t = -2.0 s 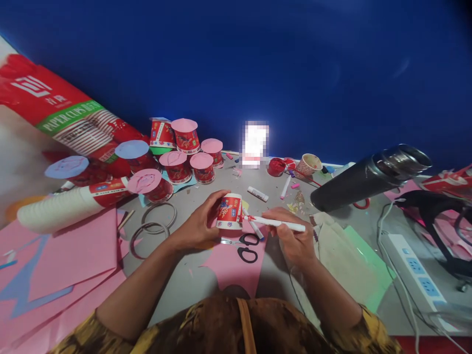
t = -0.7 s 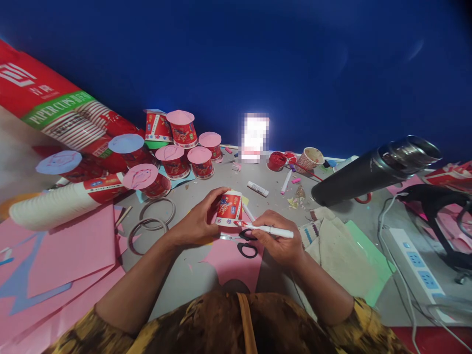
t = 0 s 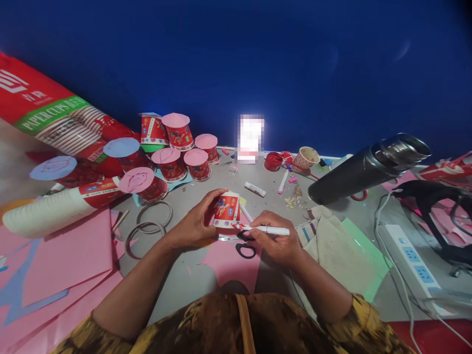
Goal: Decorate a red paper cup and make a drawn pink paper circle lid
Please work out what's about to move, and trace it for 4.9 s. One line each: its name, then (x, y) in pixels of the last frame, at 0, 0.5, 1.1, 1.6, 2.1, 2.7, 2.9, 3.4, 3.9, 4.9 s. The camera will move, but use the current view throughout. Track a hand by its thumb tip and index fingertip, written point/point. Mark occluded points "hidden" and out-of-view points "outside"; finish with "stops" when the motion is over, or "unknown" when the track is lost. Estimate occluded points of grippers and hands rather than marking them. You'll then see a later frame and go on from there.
white marker with red tip: (264, 229) (266, 227) (267, 228) (265, 229) (265, 229) (265, 228) (269, 228) (266, 228) (267, 227) (273, 223)
right hand: (251, 228)/(249, 231) (254, 226)/(251, 228) (254, 226)/(252, 230) (251, 228)/(249, 230) (253, 227)/(250, 230) (253, 226)/(251, 231) (255, 225)/(253, 229) (254, 226)/(251, 230) (254, 224)/(251, 229) (260, 220)/(259, 224)

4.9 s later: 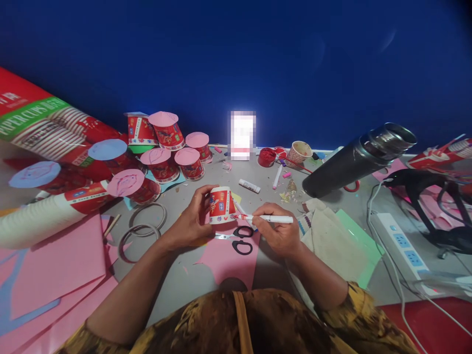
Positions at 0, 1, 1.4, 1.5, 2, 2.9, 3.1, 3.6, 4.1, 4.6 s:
white marker with red tip: (266, 218) (258, 217) (252, 219) stops
left hand: (227, 227)/(219, 189) (221, 218)/(212, 185) stops
right hand: (254, 217)/(253, 220) (246, 217)/(247, 218) (241, 218)/(239, 219) stops

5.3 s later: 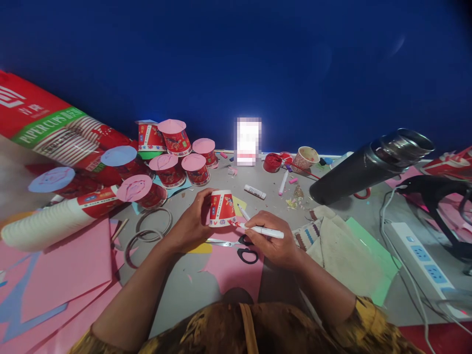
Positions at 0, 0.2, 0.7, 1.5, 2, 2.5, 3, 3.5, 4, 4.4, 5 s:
red paper cup: (222, 208) (222, 209) (222, 209) (222, 209) (222, 203) (232, 210) (225, 209) stops
white marker with red tip: (259, 229) (260, 229) (264, 228) (260, 229) (262, 217) (260, 225) (274, 232) (268, 235) stops
left hand: (226, 226)/(217, 191) (226, 227)/(217, 192) (227, 228)/(218, 192) (229, 228)/(218, 192) (231, 226)/(213, 189) (236, 238)/(221, 190) (232, 230)/(222, 190) stops
right hand: (247, 229)/(244, 230) (247, 229)/(244, 230) (252, 226)/(251, 230) (248, 230)/(245, 229) (252, 223)/(251, 216) (249, 225)/(246, 224) (262, 229)/(255, 228) (255, 231)/(251, 234) stops

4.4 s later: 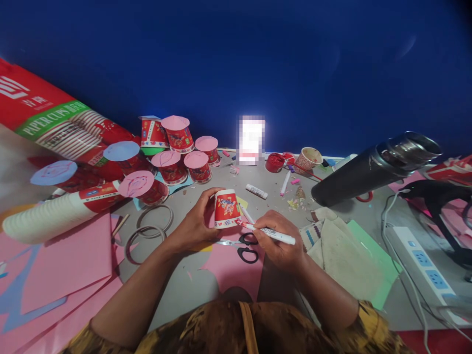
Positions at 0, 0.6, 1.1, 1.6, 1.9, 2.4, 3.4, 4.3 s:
right hand: (257, 228)/(254, 233) (256, 228)/(253, 234) (256, 228)/(254, 234) (257, 230)/(254, 235) (254, 230)/(252, 235) (255, 230)/(252, 235) (259, 227)/(256, 233) (261, 225)/(254, 219)

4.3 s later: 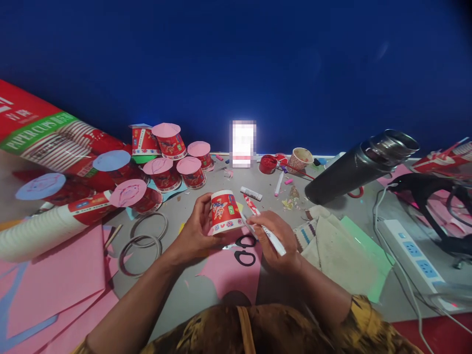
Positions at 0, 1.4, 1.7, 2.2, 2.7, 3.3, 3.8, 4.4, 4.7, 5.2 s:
white marker with red tip: (265, 227) (268, 242) (264, 244) (262, 244) (264, 241) (265, 242) (263, 243) (269, 239) (273, 235) (270, 240)
right hand: (255, 227)/(248, 222) (257, 237)/(252, 240) (254, 240)/(248, 245) (251, 240)/(247, 246) (253, 237)/(248, 244) (253, 237)/(249, 244) (253, 238)/(248, 246) (259, 233)/(255, 241) (265, 230)/(260, 237) (259, 235)/(255, 241)

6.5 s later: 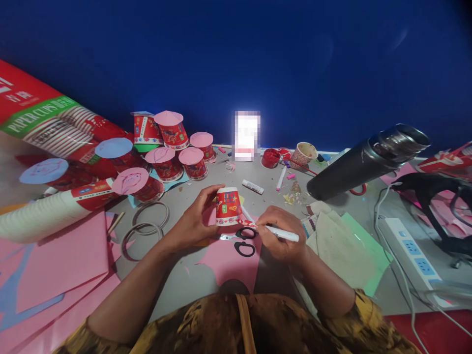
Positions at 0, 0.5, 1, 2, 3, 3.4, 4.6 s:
white marker with red tip: (271, 229) (268, 230) (275, 220) (271, 210) (255, 218) (264, 211) (259, 232)
right hand: (261, 224)/(257, 232) (259, 225)/(256, 233) (265, 219)/(258, 215) (257, 216)/(259, 213) (249, 221)/(244, 221) (255, 216)/(255, 213) (244, 230)/(239, 230)

